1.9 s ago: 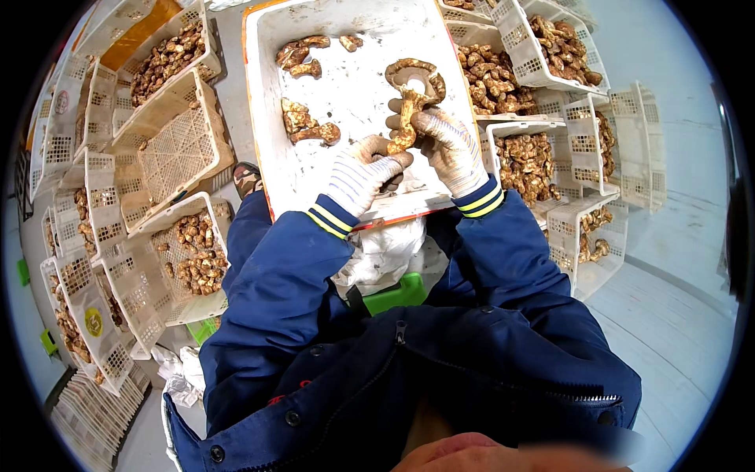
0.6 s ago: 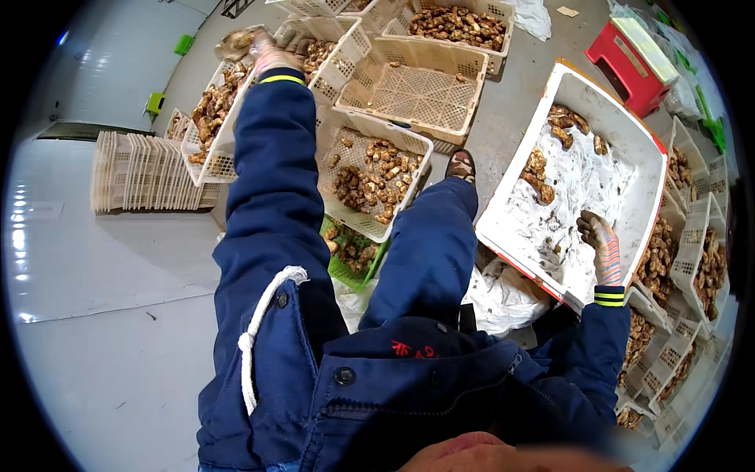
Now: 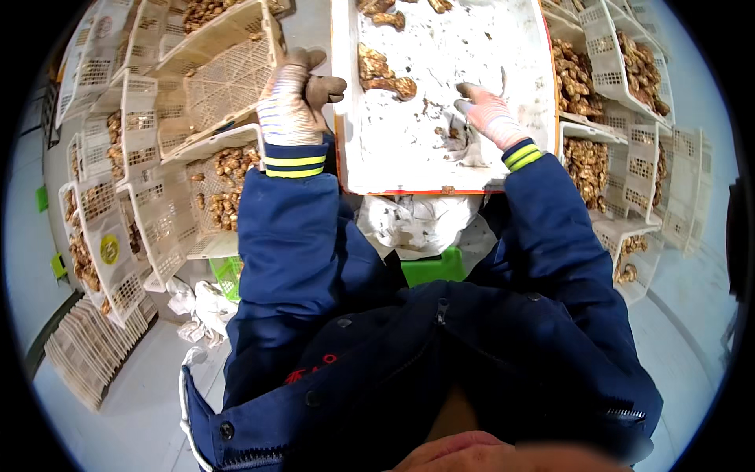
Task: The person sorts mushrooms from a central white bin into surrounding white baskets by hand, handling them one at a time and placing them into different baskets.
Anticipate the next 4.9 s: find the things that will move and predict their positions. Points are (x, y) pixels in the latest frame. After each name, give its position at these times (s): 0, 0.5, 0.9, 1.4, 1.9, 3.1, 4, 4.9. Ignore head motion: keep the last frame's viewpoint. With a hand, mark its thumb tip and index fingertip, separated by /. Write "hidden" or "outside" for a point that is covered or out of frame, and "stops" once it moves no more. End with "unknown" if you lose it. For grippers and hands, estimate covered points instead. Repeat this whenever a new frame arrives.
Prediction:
brown mushroom with round cap: (390, 86) (396, 92) (465, 101) (509, 115) (511, 112) hidden hidden hidden
mottled mushroom with flat cap: (376, 67) (376, 67) (376, 67) (376, 67) (376, 67) (376, 67) (383, 59) (504, 113)
left hand: (288, 54)/(315, 55) (311, 59)/(343, 66) (450, 104)/(462, 103) (496, 130)/(495, 124) (484, 115)/(480, 111) (446, 163)/(456, 159) (404, 111)/(410, 102) (426, 57)/(434, 61)
right hand: (453, 100)/(454, 84) (411, 97)/(417, 85) (479, 104)/(477, 51) (510, 121)/(508, 84) (516, 121)/(519, 79) (392, 73)/(390, 57) (399, 57)/(393, 55) (504, 127)/(479, 124)

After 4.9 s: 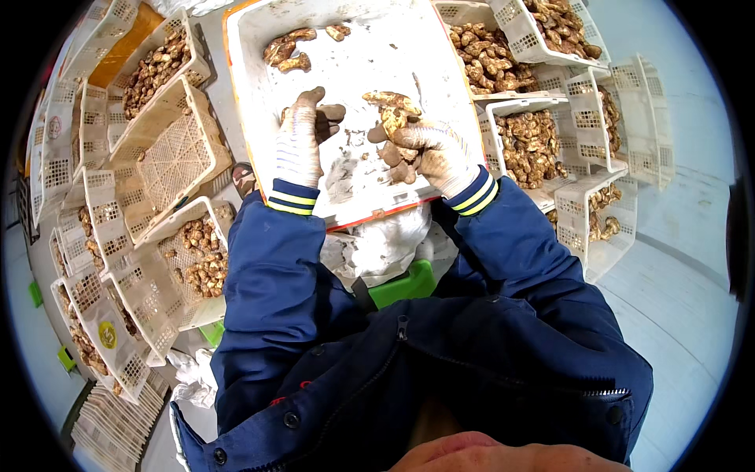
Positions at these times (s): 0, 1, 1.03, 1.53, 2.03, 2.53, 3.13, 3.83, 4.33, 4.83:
mottled mushroom with flat cap: (394, 118) (150, 160) (118, 182) hidden hidden hidden hidden hidden hidden hidden
brown mushroom with broad cap and short stem: (285, 116) (285, 116) (285, 116) (285, 116) (291, 117) (298, 118) (356, 122) (350, 127) (492, 85) (561, 233)
left hand: (308, 95)/(326, 91) (163, 150)/(165, 150) (116, 180)/(120, 183) (169, 130)/(179, 108) (179, 150)/(196, 128) (206, 138)/(222, 121) (351, 109)/(352, 102) (339, 113)/(343, 101) (307, 92)/(318, 92) (296, 103)/(304, 108)
right hand: (400, 131)/(379, 137) (368, 129)/(360, 103) (365, 129)/(357, 104) (371, 122)/(366, 104) (306, 129)/(317, 114) (305, 121)/(308, 118) (362, 145)/(357, 141) (361, 135)/(355, 146) (509, 97)/(488, 108) (568, 238)/(561, 237)

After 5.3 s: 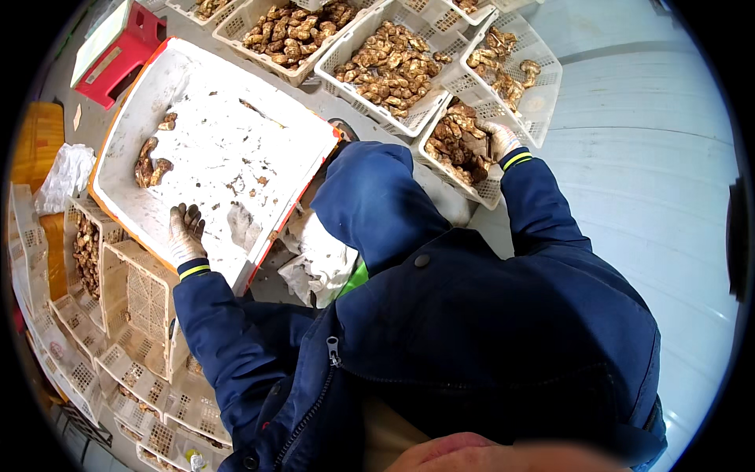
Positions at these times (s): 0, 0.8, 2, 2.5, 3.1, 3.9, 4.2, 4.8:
large mushroom with wide open cap: hidden hidden (138, 158) (160, 195) (155, 198) (219, 458) outside hidden
soiled white paper liner: (216, 159) (216, 159) (197, 193) (157, 267) stops
left hand: (171, 210)/(184, 205) (158, 238)/(170, 214) (138, 288)/(153, 257) (171, 226)/(175, 205) (169, 223)/(173, 206) (223, 465)/(223, 458) outside (174, 231)/(173, 215)
right hand: (477, 119)/(467, 125) (185, 116)/(182, 101) (158, 156)/(170, 155) (204, 204)/(201, 226) (188, 225)/(193, 230) (211, 216)/(210, 211) (221, 209)/(220, 206) (224, 154)/(214, 135)

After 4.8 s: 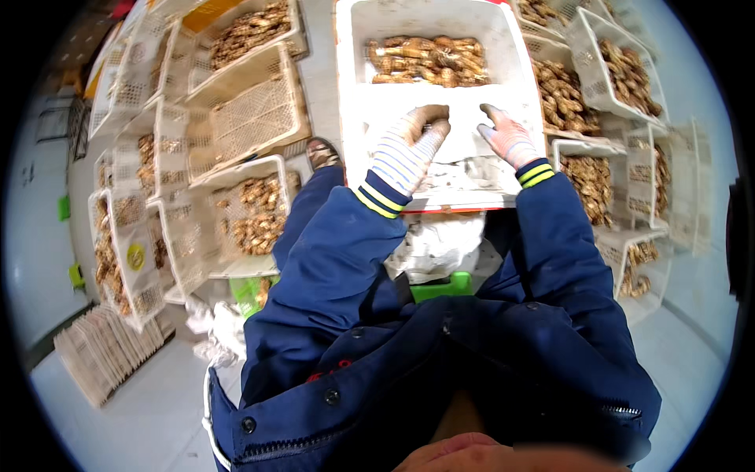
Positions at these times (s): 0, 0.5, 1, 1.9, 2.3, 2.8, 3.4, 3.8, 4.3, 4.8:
soiled white paper liner: (454, 136) (422, 138) (461, 136) (441, 156) (454, 159) (442, 152) (430, 159) (438, 202) (438, 246) (418, 243)
left hand: (442, 134)/(447, 123) (447, 195)/(440, 177) (406, 117)/(365, 95) (407, 129)/(381, 128) (439, 192)/(425, 153) (431, 172)/(431, 172) (419, 175)/(416, 167) (437, 234)/(437, 216) (421, 251)/(413, 235) (418, 140)/(420, 132)
right hand: (478, 127)/(482, 106) (455, 129)/(454, 114) (518, 105)/(514, 100) (489, 160)/(492, 151) (468, 174)/(469, 168) (448, 154)/(446, 150) (462, 154)/(460, 163) (452, 196)/(444, 179) (481, 208)/(487, 207) (447, 167)/(454, 154)

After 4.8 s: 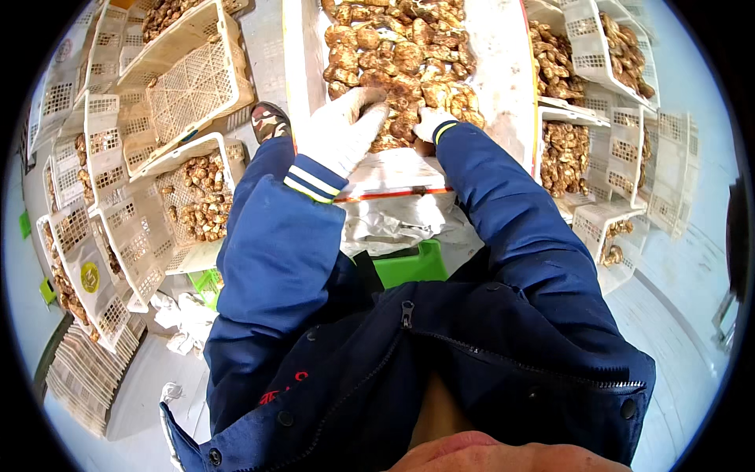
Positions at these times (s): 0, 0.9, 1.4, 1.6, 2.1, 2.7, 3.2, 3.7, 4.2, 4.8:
small brown mushroom: (425, 139) (306, 63) (320, 105) (305, 112) (298, 108) (300, 114) (301, 120) hidden hidden hidden
thick pale-stemmed mushroom: hidden (431, 81) (393, 56) (338, 52) (255, 59) (266, 90) (264, 61) (389, 61) (402, 69) (420, 106)
stout mushroom with mottled round cap: hidden hidden hidden hidden hidden (388, 62) (397, 43) (464, 112) (529, 119) (461, 82)
left hand: (384, 104)/(384, 93) (291, 81)/(306, 51) (292, 72)/(321, 62) (301, 67)/(314, 49) (275, 76)/(286, 63) (311, 104)/(301, 58) (286, 71)/(306, 61) (428, 99)/(435, 84) (438, 82)/(445, 62) (440, 126)/(446, 120)
right hand: (413, 125)/(421, 110) (421, 98)/(431, 82) (398, 51)/(390, 32) (352, 31)/(327, 5) (307, 43)/(294, 22) (377, 73)/(389, 58) (405, 47)/(398, 44) (465, 133)/(437, 119) (557, 132)/(514, 104) (459, 109)/(466, 85)

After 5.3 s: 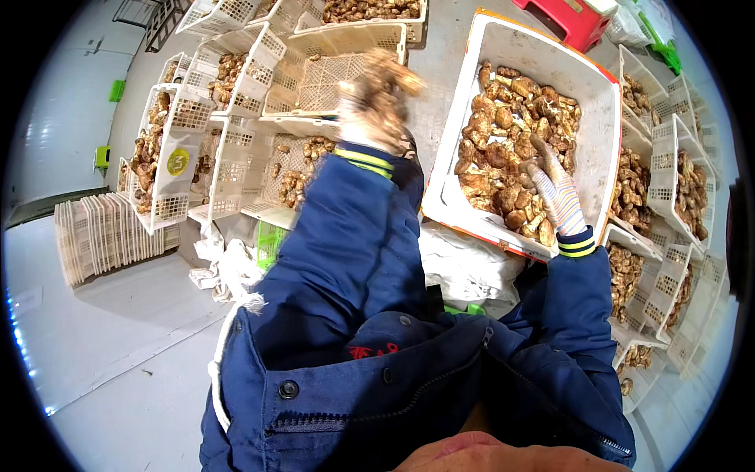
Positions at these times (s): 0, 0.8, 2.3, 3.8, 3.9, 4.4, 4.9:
mushroom with dark round cap: hidden hidden hidden (514, 216) (514, 216) (513, 216) (558, 156)
left hand: (358, 76)/(376, 68) (551, 210)/(546, 183) (522, 152)/(529, 133) (448, 129)/(435, 97) (508, 149)/(501, 121) (500, 161)/(499, 153) (539, 174)/(544, 164)
right hand: (531, 166)/(534, 139) (573, 204)/(570, 177) (586, 193)/(577, 175) (527, 194)/(528, 179) (514, 190)/(514, 175) (515, 194)/(519, 188) (555, 185)/(555, 172)

